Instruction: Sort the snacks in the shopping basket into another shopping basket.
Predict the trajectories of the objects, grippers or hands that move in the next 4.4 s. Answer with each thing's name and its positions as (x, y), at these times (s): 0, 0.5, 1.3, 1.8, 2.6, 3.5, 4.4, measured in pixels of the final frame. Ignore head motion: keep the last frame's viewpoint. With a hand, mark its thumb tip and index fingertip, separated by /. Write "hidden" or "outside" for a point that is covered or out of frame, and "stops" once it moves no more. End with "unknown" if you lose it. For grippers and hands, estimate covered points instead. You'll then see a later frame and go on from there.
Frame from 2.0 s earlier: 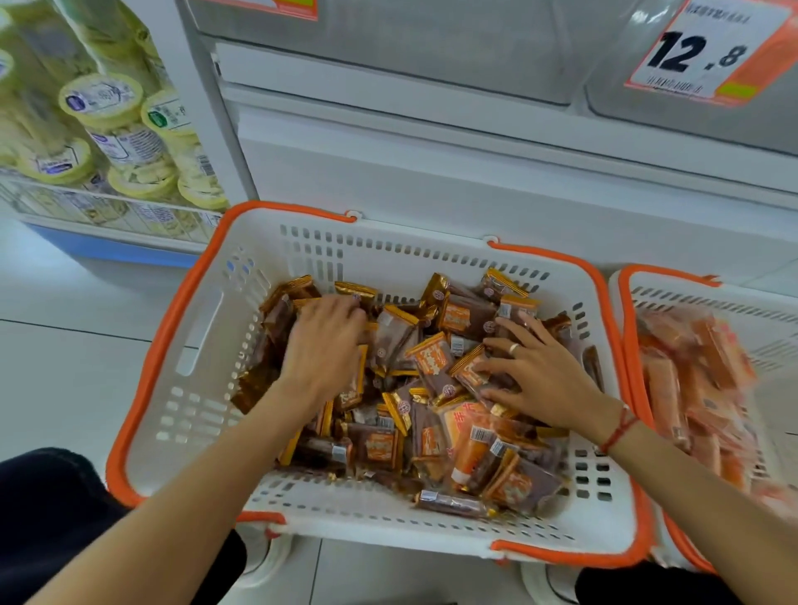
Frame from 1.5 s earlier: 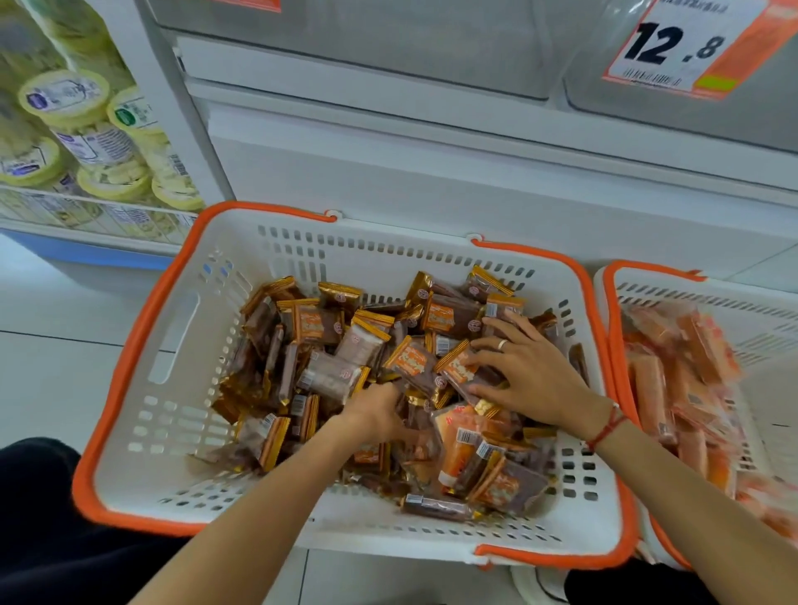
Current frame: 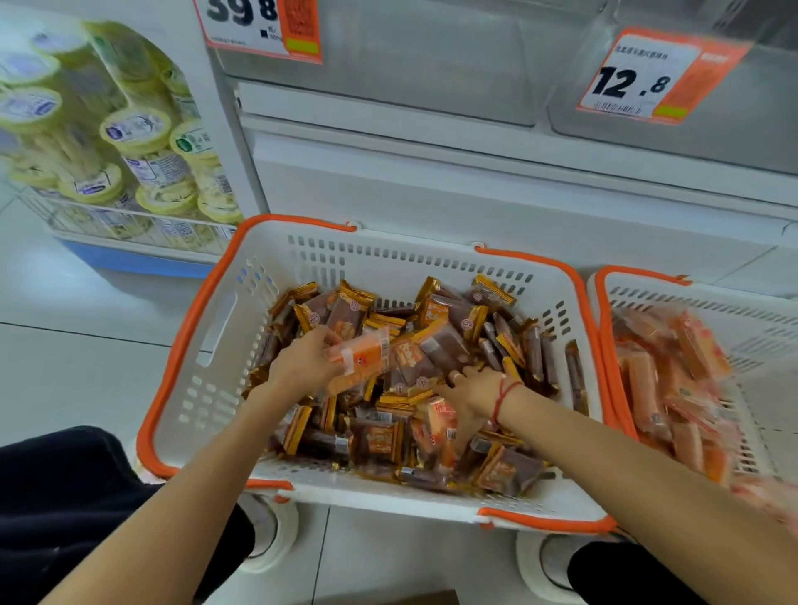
orange snack packet in clear wrapper: (359, 358) (366, 318) outside hidden hidden hidden hidden
bunch of orange snack packets: (440, 425) (462, 367) outside (697, 382) stops
left hand: (346, 362)/(337, 339) (350, 328)/(339, 308) (504, 384)/(513, 336) (485, 358)/(508, 328) (334, 359)/(337, 332) (524, 399)/(525, 348) (443, 334)/(460, 313)
right hand: (454, 434)/(441, 402) (484, 382)/(482, 357) (773, 318)/(788, 338) (566, 327)/(588, 298) (470, 368)/(484, 313) (573, 342)/(613, 301) (573, 345)/(612, 303)

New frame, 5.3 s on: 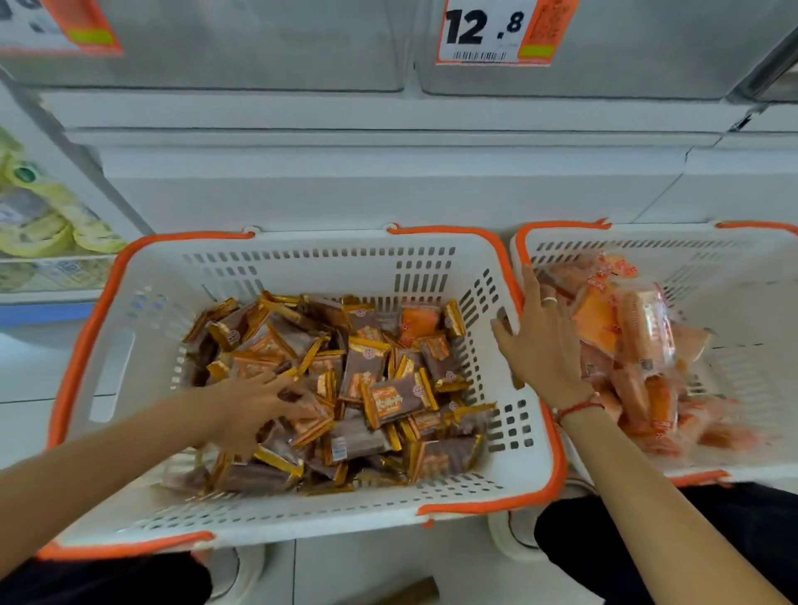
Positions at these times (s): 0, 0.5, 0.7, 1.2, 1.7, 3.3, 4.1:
orange snack packet with red print: (419, 323) (419, 323) (419, 323) (419, 323) (419, 323) (615, 288) (609, 316)
left hand: (252, 433)/(312, 412) (387, 349)/(391, 314) (368, 365)/(376, 318) (297, 375)/(284, 346) (299, 354)/(284, 345) (344, 375)/(355, 329) (332, 391)/(361, 379)
right hand: (498, 315)/(531, 267) (394, 386)/(408, 335) (403, 388)/(401, 334) (409, 418)/(396, 375) (330, 441)/(317, 393) (580, 302)/(585, 332) (502, 326)/(516, 279)

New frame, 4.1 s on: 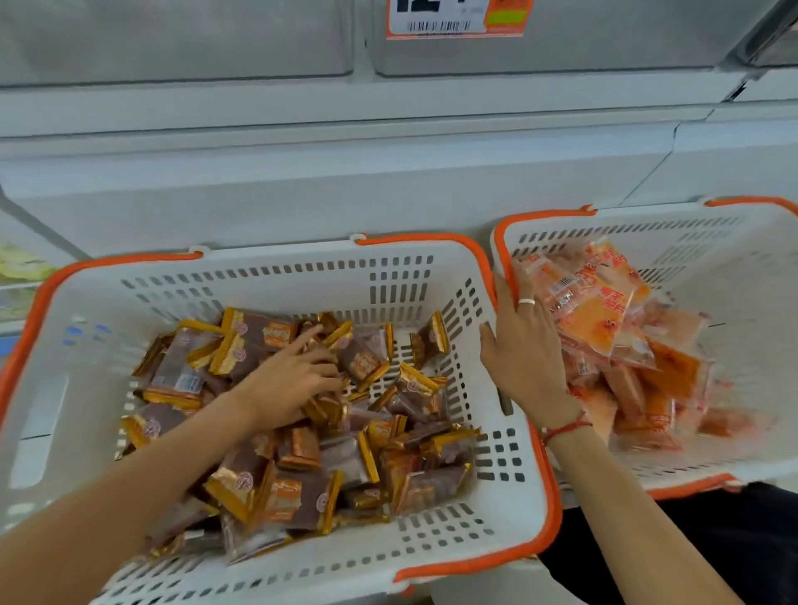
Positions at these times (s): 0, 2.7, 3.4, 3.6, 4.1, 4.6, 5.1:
left hand: (310, 410)/(341, 394) (443, 456)/(437, 375) (424, 461)/(421, 383) (389, 397)/(360, 354) (265, 388)/(245, 349) (227, 329)/(208, 300) (20, 363)/(35, 403)
right hand: (487, 329)/(499, 277) (485, 335)/(502, 282) (490, 336)/(503, 282) (488, 334)/(500, 282) (494, 323)/(505, 273) (386, 310)/(390, 271) (187, 391)/(198, 375)

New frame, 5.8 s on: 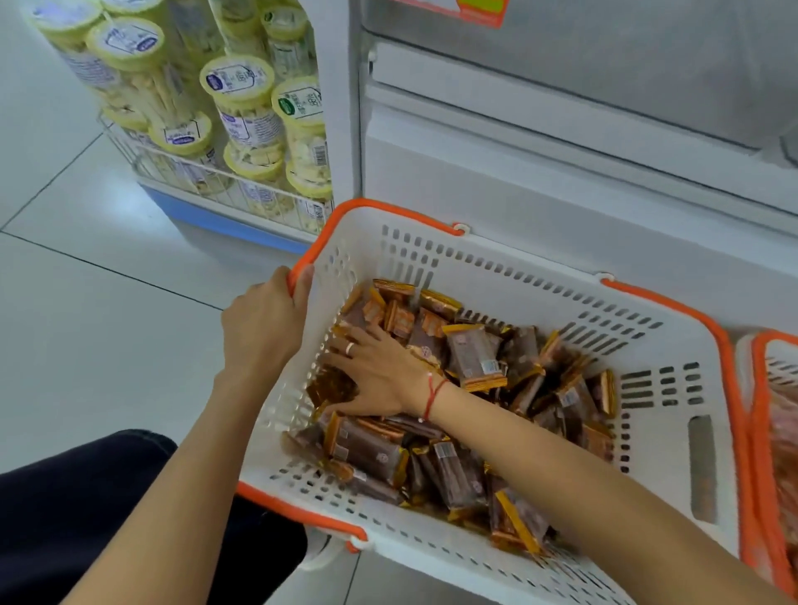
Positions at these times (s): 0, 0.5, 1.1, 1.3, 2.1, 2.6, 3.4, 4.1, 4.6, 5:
orange snack packet with red print: hidden hidden hidden hidden (343, 421) (343, 421) (372, 443) (653, 390) outside outside
left hand: (307, 267)/(290, 292) (307, 265)/(288, 293) (307, 264)/(289, 288) (307, 263)/(290, 287) (307, 261)/(289, 287) (306, 265)/(290, 291) (307, 264)/(289, 292) (307, 330)/(289, 274) (309, 329)/(289, 272) (317, 321)/(291, 271)
right hand: (327, 410)/(328, 355) (346, 405)/(347, 361) (476, 437)/(489, 396) (364, 438)/(374, 376) (462, 379)/(483, 333) (400, 392)/(362, 375) (376, 452)/(385, 419) (647, 396)/(658, 355) (789, 423)/outside (362, 428)/(351, 418)

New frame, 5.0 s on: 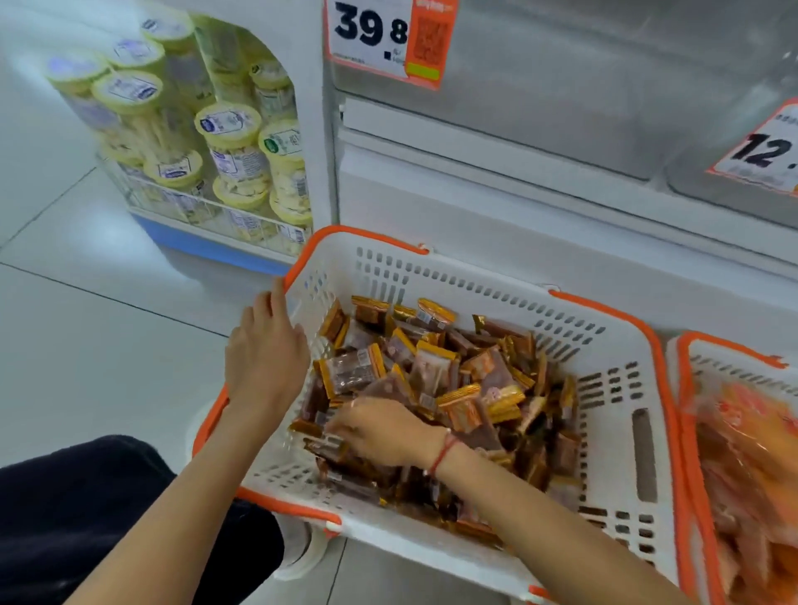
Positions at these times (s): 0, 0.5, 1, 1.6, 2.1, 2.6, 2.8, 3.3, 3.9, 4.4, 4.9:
left hand: (297, 332)/(273, 288) (293, 324)/(270, 283) (448, 384)/(451, 341) (344, 431)/(371, 372) (431, 343)/(443, 297) (408, 374)/(408, 338) (391, 373)/(415, 362) (344, 285)/(335, 249) (297, 281)/(279, 290) (297, 281)/(276, 287) (294, 282)/(279, 263)
right hand: (339, 432)/(329, 425) (428, 479)/(420, 444) (510, 465)/(488, 445) (462, 409)/(461, 348) (467, 448)/(461, 461) (436, 390)/(470, 337) (451, 371)/(464, 337) (465, 436)/(458, 393) (376, 361)/(421, 345) (352, 422)/(366, 376) (413, 415)/(401, 405)

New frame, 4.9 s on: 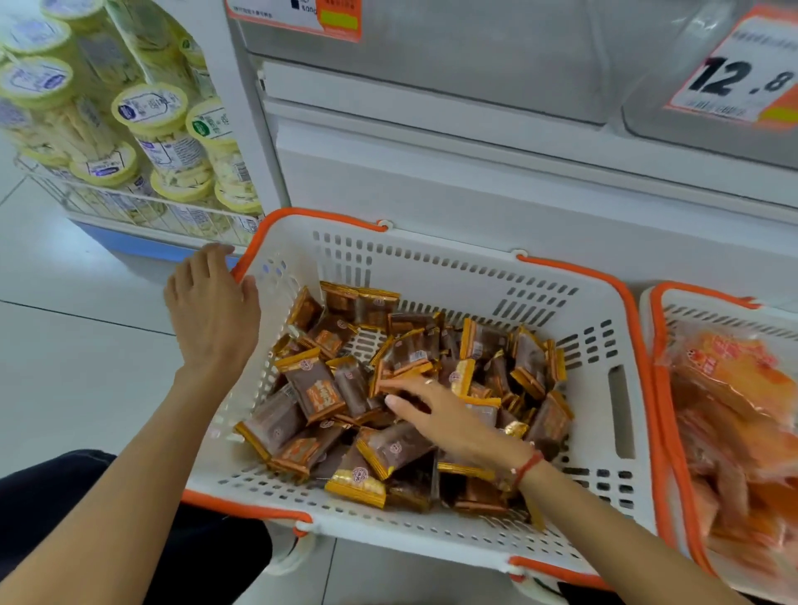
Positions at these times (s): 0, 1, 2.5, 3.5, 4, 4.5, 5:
orange snack packet with red print: hidden hidden hidden (535, 354) (595, 345) (590, 346) (582, 353)
left hand: (245, 275)/(228, 256) (337, 372)/(353, 338) (372, 366)/(364, 352) (372, 339)/(381, 317) (465, 453)/(488, 419) (458, 405)/(465, 360) (445, 401)/(482, 370)
right hand: (386, 400)/(375, 390) (627, 391)/(618, 347) (623, 398)/(613, 361) (544, 375)/(541, 344) (603, 371)/(621, 342) (604, 369)/(617, 347) (597, 375)/(610, 355)

